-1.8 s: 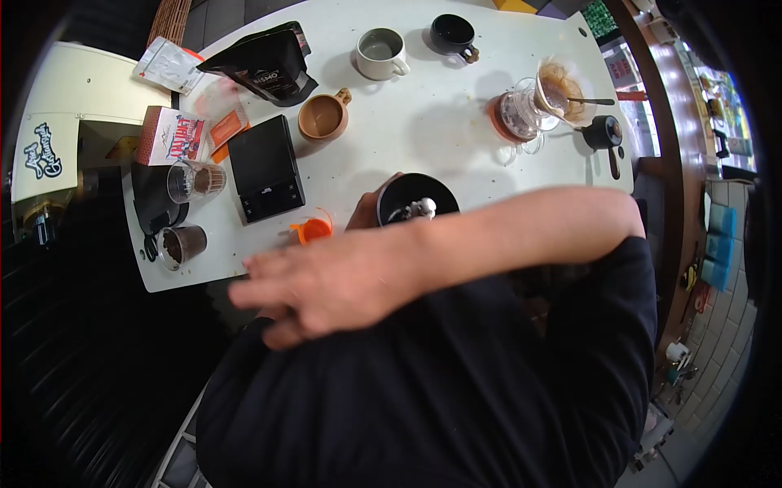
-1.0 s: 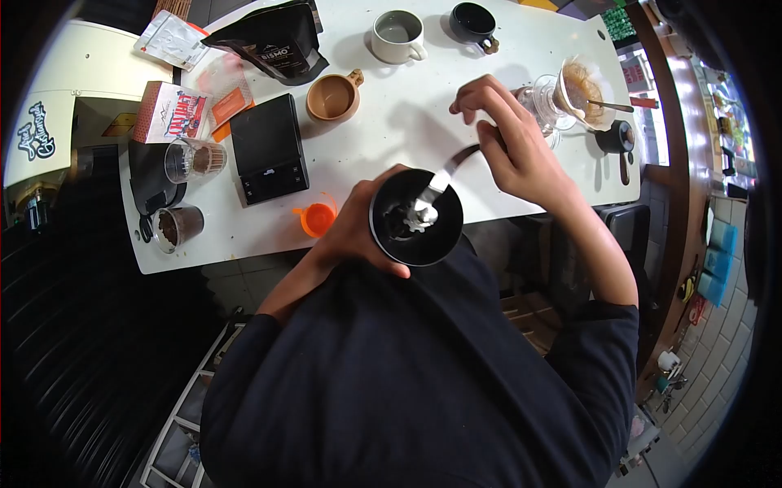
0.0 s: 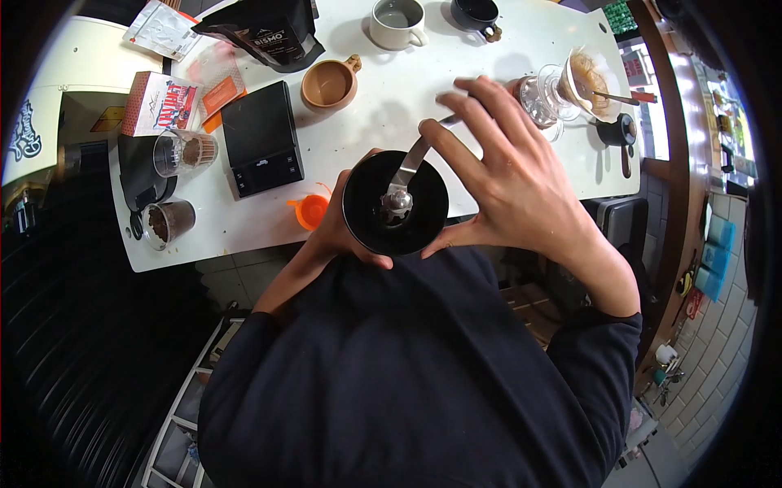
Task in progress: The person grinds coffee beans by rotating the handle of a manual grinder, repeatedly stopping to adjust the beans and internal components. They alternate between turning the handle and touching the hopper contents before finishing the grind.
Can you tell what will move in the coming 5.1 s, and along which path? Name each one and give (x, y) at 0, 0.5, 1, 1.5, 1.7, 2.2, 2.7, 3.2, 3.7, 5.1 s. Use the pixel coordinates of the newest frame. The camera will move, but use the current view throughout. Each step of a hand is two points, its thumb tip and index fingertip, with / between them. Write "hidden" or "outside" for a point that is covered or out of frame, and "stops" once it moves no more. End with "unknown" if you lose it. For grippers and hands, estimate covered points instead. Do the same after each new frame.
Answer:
black manual coffee grinder: (395, 205) (397, 225) (403, 219) (396, 212) (370, 209) (387, 197) (427, 243) (384, 218) (427, 160) (396, 177)
left hand: (382, 271)/(372, 161) (392, 298)/(388, 178) (418, 282)/(406, 182) (415, 269)/(399, 181) (383, 266)/(366, 176) (394, 249)/(389, 168) (428, 270)/(414, 202) (387, 272)/(385, 182) (417, 226)/(402, 176) (428, 237)/(414, 175)
right hand: (432, 244)/(428, 125) (431, 267)/(445, 156) (449, 246)/(485, 207) (451, 242)/(479, 214) (453, 264)/(476, 233) (418, 338)/(410, 335) (282, 252)/(262, 238) (462, 168)/(458, 172) (297, 277)/(264, 270) (353, 331)/(334, 322)

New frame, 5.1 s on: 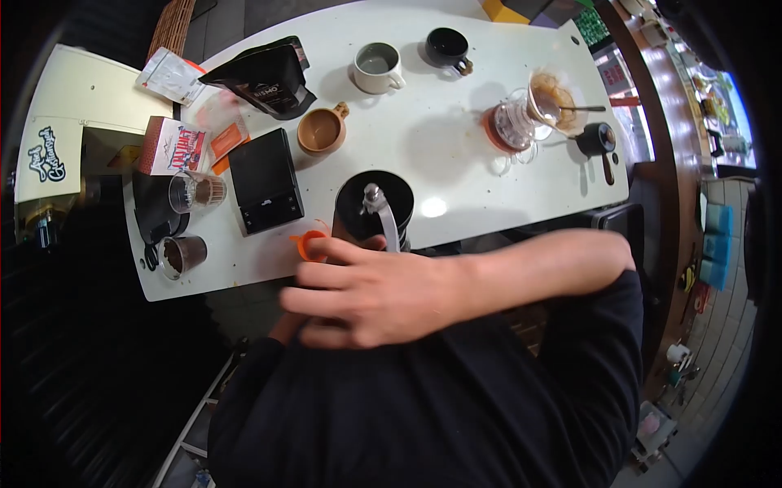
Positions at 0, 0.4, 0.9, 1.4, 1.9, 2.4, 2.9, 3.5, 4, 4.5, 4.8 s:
black manual coffee grinder: (374, 209) (349, 223) (401, 252) (376, 248) (460, 215) (450, 240) (487, 231) (368, 255) (379, 266) (382, 233) (356, 250)
left hand: (411, 260)/(395, 206) (379, 264)/(359, 207) (414, 292)/(380, 211) (410, 293)/(370, 204) (479, 239)/(434, 197) (476, 279)/(437, 221) (497, 293)/(478, 235) (408, 281)/(364, 227) (418, 300)/(366, 228) (377, 250)/(373, 228) (405, 288)/(347, 219)
right hand: (338, 335)/(322, 327) (408, 182)/(381, 178) (281, 232)/(256, 227) (444, 147)/(417, 141) (442, 362)/(417, 363) (441, 145)/(423, 148) (429, 369)/(401, 360) (452, 291)/(441, 294) (270, 207)/(227, 209) (276, 357)/(250, 374) (292, 127)/(234, 131)

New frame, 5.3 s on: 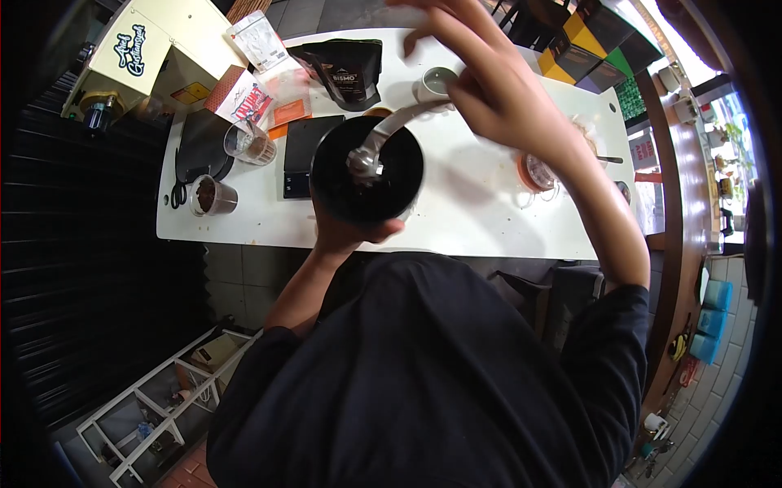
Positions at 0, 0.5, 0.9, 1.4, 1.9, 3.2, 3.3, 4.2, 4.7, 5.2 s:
black manual coffee grinder: (368, 171) (443, 237) (434, 189) (385, 148) (451, 230) (426, 221) (424, 221) (425, 227) (430, 231) (438, 228)
left hand: (400, 225)/(352, 150) (443, 299)/(438, 210) (425, 257)/(415, 133) (399, 194)/(381, 124) (450, 288)/(441, 192) (424, 274)/(410, 196) (424, 274)/(410, 195) (420, 283)/(409, 203) (436, 290)/(431, 202) (435, 289)/(435, 199)
right hand: (460, 75)/(412, 51) (320, 199)/(288, 204) (286, 76)/(240, 84) (490, 102)/(442, 41) (335, 181)/(310, 183) (315, 151)/(307, 157) (319, 135)/(299, 143) (458, 121)/(433, 117) (464, 134)/(447, 135) (391, 118)/(382, 120)

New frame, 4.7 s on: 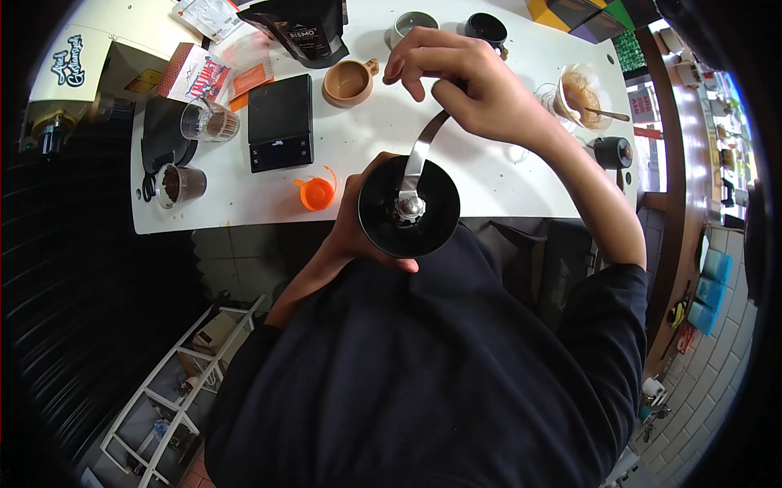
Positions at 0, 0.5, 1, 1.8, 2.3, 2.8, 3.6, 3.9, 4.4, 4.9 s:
black manual coffee grinder: (408, 207) (417, 205) (381, 168) (372, 171) (376, 192) (373, 177) (407, 214) (394, 201) (414, 172) (384, 190)
left hand: (420, 274)/(409, 168) (419, 273)/(414, 164) (405, 225)/(388, 161) (399, 219)/(378, 163) (393, 244)/(374, 163) (392, 221)/(378, 152) (410, 265)/(404, 184) (412, 251)/(398, 173) (428, 215)/(409, 166) (396, 232)/(388, 178)
right hand: (444, 85)/(422, 88) (345, 74)/(334, 77) (406, 282)/(363, 263) (395, 289)/(378, 273) (370, 93)/(326, 66) (438, 206)/(431, 209) (304, 129)/(273, 123) (471, 143)/(454, 130) (354, 303)/(333, 289) (399, 99)/(360, 84)

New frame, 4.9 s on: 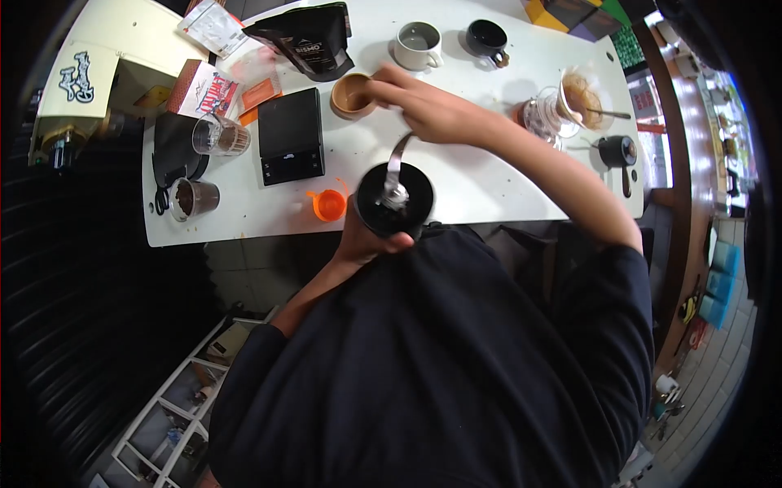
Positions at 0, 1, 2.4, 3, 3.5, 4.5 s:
black manual coffee grinder: (395, 200) (406, 202) (384, 187) (420, 179) (419, 194) (388, 178)
left hand: (408, 240)/(398, 187) (428, 244)/(406, 176) (405, 219)/(390, 174) (433, 216)/(420, 162) (432, 237)/(416, 174) (389, 218)/(387, 160)
right hand: (406, 110)/(367, 98) (467, 141)/(449, 131) (396, 104)/(372, 100) (484, 151)/(476, 140) (445, 235)/(460, 148) (451, 239)/(439, 220)

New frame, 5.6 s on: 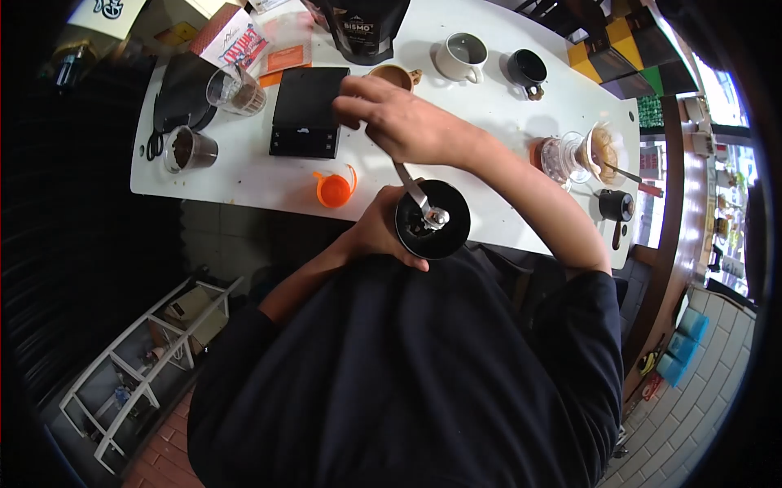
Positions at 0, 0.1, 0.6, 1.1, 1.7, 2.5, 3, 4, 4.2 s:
black manual coffee grinder: (431, 220) (427, 211) (457, 201) (404, 184) (412, 181) (403, 186) (459, 196) (428, 132) (435, 140)
left hand: (428, 272)/(433, 197) (425, 262)/(432, 197) (459, 234)/(455, 188) (424, 226)/(410, 170) (422, 226)/(410, 167) (403, 248)/(404, 171) (441, 240)/(448, 191) (442, 216)/(424, 107) (453, 224)/(427, 113)
right hand: (370, 130)/(349, 124) (394, 116)/(373, 108) (378, 304)/(355, 292) (480, 156)/(468, 143) (491, 209)/(476, 198) (492, 197)/(483, 192) (352, 278)/(322, 255) (511, 1)/outside (515, 7)/outside

